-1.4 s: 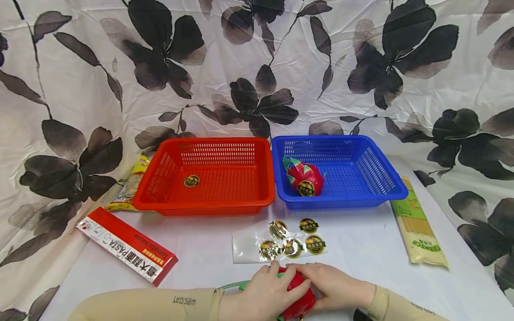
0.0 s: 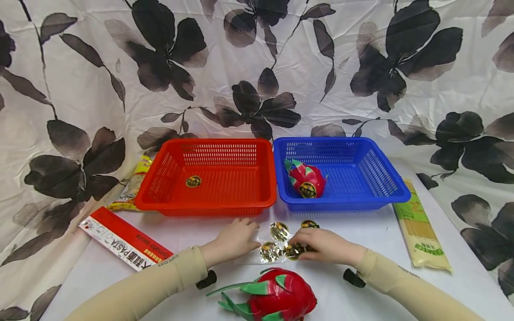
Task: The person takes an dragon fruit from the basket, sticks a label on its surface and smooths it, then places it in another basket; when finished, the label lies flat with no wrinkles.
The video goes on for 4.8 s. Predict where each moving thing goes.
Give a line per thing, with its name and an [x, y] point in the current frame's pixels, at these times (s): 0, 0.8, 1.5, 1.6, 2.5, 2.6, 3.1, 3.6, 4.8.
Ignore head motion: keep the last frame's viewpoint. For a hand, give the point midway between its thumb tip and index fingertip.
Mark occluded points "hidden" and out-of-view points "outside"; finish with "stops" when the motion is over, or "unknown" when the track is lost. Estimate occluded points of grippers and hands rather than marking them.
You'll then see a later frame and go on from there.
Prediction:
glossy sheet of round stickers: [279, 243] [275, 244] [273, 241] [273, 241] [271, 233] [271, 233] [271, 232] [271, 228] [274, 228]
round black and gold label: [270, 251] [270, 251] [274, 249] [274, 249] [275, 242] [275, 242] [276, 241] [276, 239] [288, 238]
left hand: [252, 236] [252, 239] [256, 228] [256, 227] [260, 216] [260, 215] [260, 214] [259, 212] [256, 214]
right hand: [286, 250] [266, 245] [263, 241] [263, 241] [264, 233] [264, 233] [266, 233] [268, 233] [277, 238]

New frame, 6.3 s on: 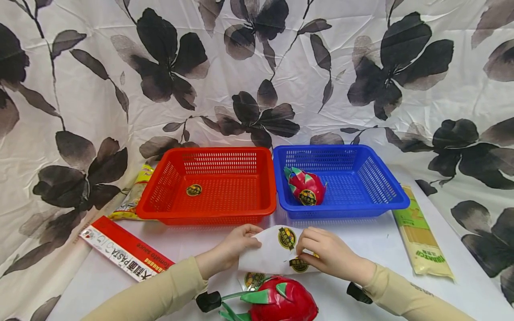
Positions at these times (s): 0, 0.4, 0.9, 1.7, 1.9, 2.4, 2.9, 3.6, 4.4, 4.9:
red toy dragon fruit with long green leaves: [282, 301] [282, 301] [282, 301] [282, 301] [282, 301] [282, 303] [282, 303] [283, 304] [275, 300] [263, 257]
round black and gold label: [300, 259] [301, 260] [301, 260] [304, 259] [303, 258] [307, 259] [309, 260] [311, 260] [315, 260] [312, 264]
left hand: [255, 238] [252, 244] [252, 245] [255, 247] [259, 249] [270, 283] [271, 298] [272, 299] [261, 293] [249, 251]
right hand: [290, 254] [289, 254] [289, 254] [291, 254] [291, 255] [292, 257] [293, 260] [295, 259] [300, 254] [301, 255]

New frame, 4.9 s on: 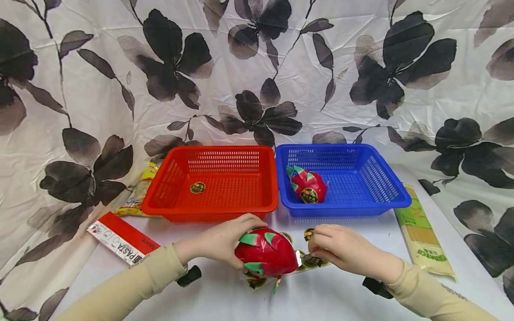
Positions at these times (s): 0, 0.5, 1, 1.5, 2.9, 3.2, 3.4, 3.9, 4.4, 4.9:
red toy dragon fruit with long green leaves: [265, 253] [265, 249] [264, 255] [264, 257] [271, 262] [274, 265] [275, 266] [275, 270] [281, 253] [289, 233]
round black and gold label: [312, 259] [302, 264] [289, 265] [285, 266] [293, 274] [299, 284] [300, 287] [297, 295] [297, 282] [301, 264]
left hand: [251, 247] [252, 241] [252, 248] [253, 250] [259, 254] [264, 257] [266, 259] [265, 264] [263, 239] [244, 208]
right hand: [302, 251] [290, 253] [278, 258] [276, 262] [277, 235] [273, 242] [273, 244] [270, 251] [277, 241] [288, 225]

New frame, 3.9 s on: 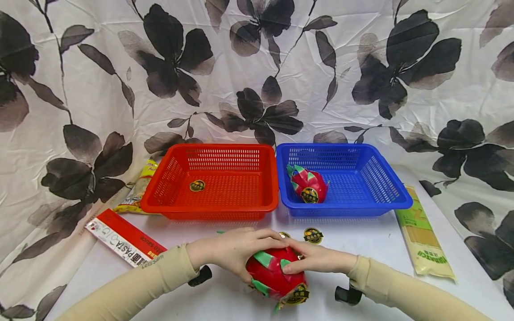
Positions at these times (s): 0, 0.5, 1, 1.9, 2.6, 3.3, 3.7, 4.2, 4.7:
red toy dragon fruit with long green leaves: [275, 270] [281, 253] [289, 233] [283, 218] [277, 216] [277, 215] [278, 215] stops
round black and gold label: [296, 295] [297, 283] [301, 265] [289, 249] [278, 246] [280, 244] [280, 239] stops
left hand: [265, 264] [262, 239] [244, 207] [260, 217] [259, 207] [260, 204] [259, 209] [258, 213] [257, 212]
right hand: [270, 251] [277, 240] [288, 224] [286, 213] [282, 215] [280, 217] [279, 215] [277, 224] [277, 224]

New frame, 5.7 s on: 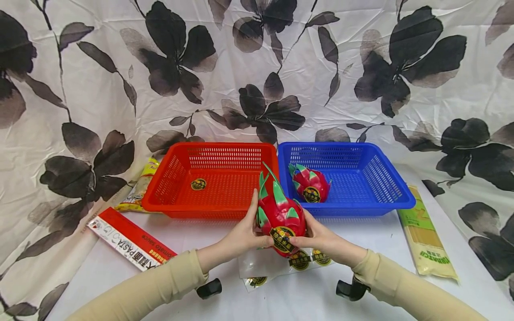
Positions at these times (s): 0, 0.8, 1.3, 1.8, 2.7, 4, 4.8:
red toy dragon fruit with long green leaves: [281, 220] [281, 222] [281, 222] [283, 222] [286, 225] [304, 203] [323, 191]
round black and gold label: [284, 239] [284, 240] [283, 241] [284, 241] [290, 250] hidden [333, 220]
left hand: [259, 209] [260, 209] [259, 206] [257, 203] [263, 208] [274, 207] [293, 220]
right hand: [283, 217] [282, 217] [282, 218] [284, 213] [284, 217] [298, 204] [317, 191]

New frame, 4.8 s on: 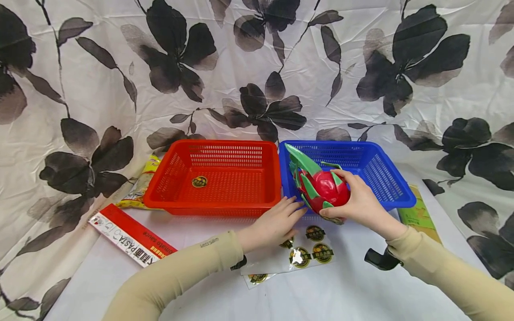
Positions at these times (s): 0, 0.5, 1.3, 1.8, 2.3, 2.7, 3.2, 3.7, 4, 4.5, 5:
red toy dragon fruit with long green leaves: [324, 190] [341, 180] [357, 166] [355, 171] [352, 172] [352, 173] [354, 176] [355, 177] [352, 180] stops
round black and gold label: [334, 218] [347, 207] [360, 188] [362, 192] [361, 190] [359, 190] [362, 192] [363, 193] [361, 195] stops
left hand: [293, 218] [295, 207] [293, 207] stops
right hand: [318, 190] [335, 177] [349, 163] [345, 169] [337, 170] [336, 172] [343, 175] stops

